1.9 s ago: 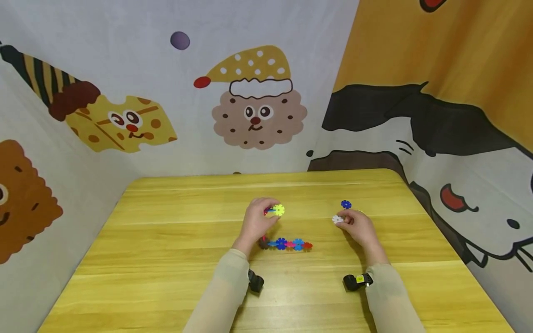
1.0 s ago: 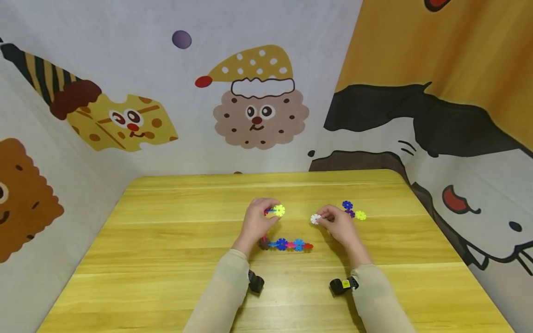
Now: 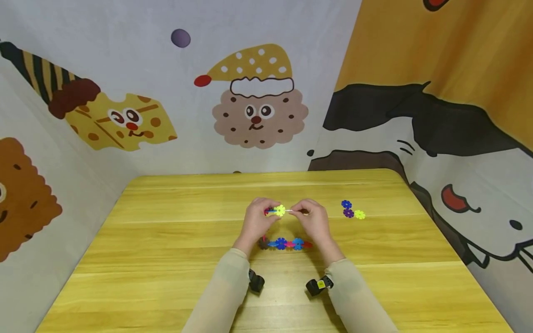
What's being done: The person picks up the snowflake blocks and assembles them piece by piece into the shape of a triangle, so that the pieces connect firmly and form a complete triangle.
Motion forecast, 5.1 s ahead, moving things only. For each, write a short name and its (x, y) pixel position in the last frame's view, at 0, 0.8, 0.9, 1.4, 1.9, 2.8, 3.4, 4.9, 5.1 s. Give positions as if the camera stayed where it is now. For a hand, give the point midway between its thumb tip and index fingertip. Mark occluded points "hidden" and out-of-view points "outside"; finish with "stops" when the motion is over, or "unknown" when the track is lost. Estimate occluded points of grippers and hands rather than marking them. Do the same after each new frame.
yellow snowflake block: (360, 215) (360, 215) (360, 215) (360, 215) (360, 214) (360, 214) (361, 219) (293, 211) (293, 211)
right hand: (292, 211) (291, 210) (291, 210) (309, 210) (347, 211) (361, 214) (364, 219) (295, 209) (295, 209)

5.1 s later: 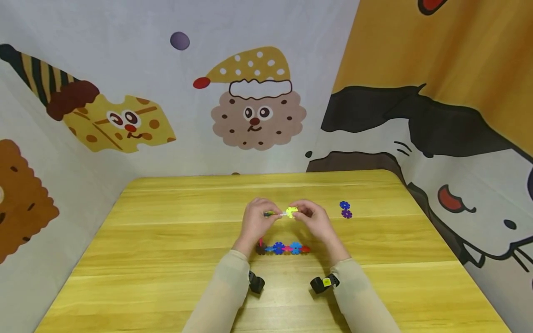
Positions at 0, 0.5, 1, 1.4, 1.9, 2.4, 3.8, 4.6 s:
purple snowflake block: (346, 214) (346, 214) (346, 214) (346, 214) (346, 214) (346, 213) (325, 219) (296, 215)
right hand: (294, 210) (293, 208) (296, 209) (295, 211) (310, 210) (353, 212) (330, 218) (300, 215)

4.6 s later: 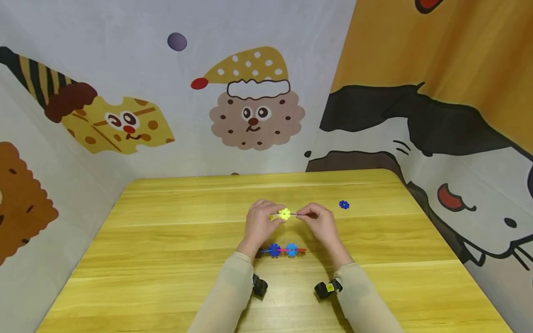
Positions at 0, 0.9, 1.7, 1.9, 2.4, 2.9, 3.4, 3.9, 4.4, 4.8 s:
yellow snowflake block: (285, 214) (287, 215) (287, 214) (287, 213) (286, 212) (279, 210) (268, 207) hidden hidden hidden
purple snowflake block: (295, 215) (296, 216) (296, 214) (296, 214) (295, 213) (288, 211) (278, 205) stops
left hand: (288, 214) (290, 214) (291, 214) (289, 214) (290, 212) (287, 211) (277, 209) stops
right hand: (299, 215) (299, 216) (298, 216) (298, 215) (297, 215) (300, 212) (333, 206) (348, 205) stops

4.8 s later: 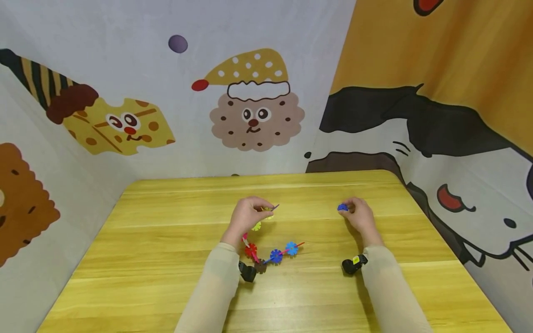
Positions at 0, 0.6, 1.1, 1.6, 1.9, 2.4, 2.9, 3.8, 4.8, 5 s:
multicolored snowflake block assembly: (262, 245) (263, 245) (263, 245) (263, 245) (263, 245) (263, 245) (261, 243) (259, 238) (266, 233) (266, 233)
yellow snowflake block: hidden hidden (271, 218) (271, 219) (270, 219) (269, 220) (264, 219) (254, 215) (261, 214) (261, 216)
purple snowflake block: (275, 207) (275, 208) (275, 208) (275, 209) (275, 209) (274, 210) (268, 208) (258, 204) (263, 206) (263, 207)
dark blue snowflake block: (342, 208) (309, 208) (288, 203) (284, 202) (282, 203) (281, 204) (274, 202) (262, 196) (266, 198) (266, 199)
left hand: (275, 212) (275, 213) (275, 213) (276, 212) (276, 212) (275, 212) (269, 211) (259, 206) (262, 203) (263, 201)
right hand: (344, 207) (311, 208) (289, 200) (286, 199) (284, 200) (285, 202) (300, 224) (289, 229) (280, 210) (278, 209)

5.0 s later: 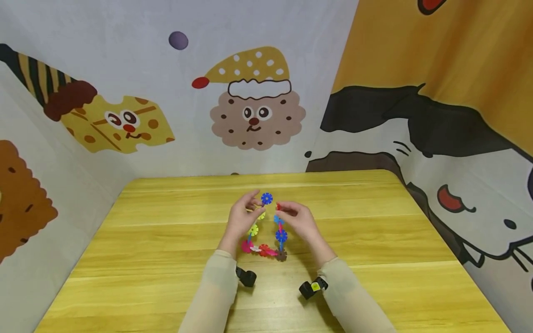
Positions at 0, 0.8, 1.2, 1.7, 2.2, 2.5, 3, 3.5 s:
right hand: (278, 209) (273, 212) (273, 214) (273, 214) (273, 214) (275, 213) (284, 222) (287, 234)

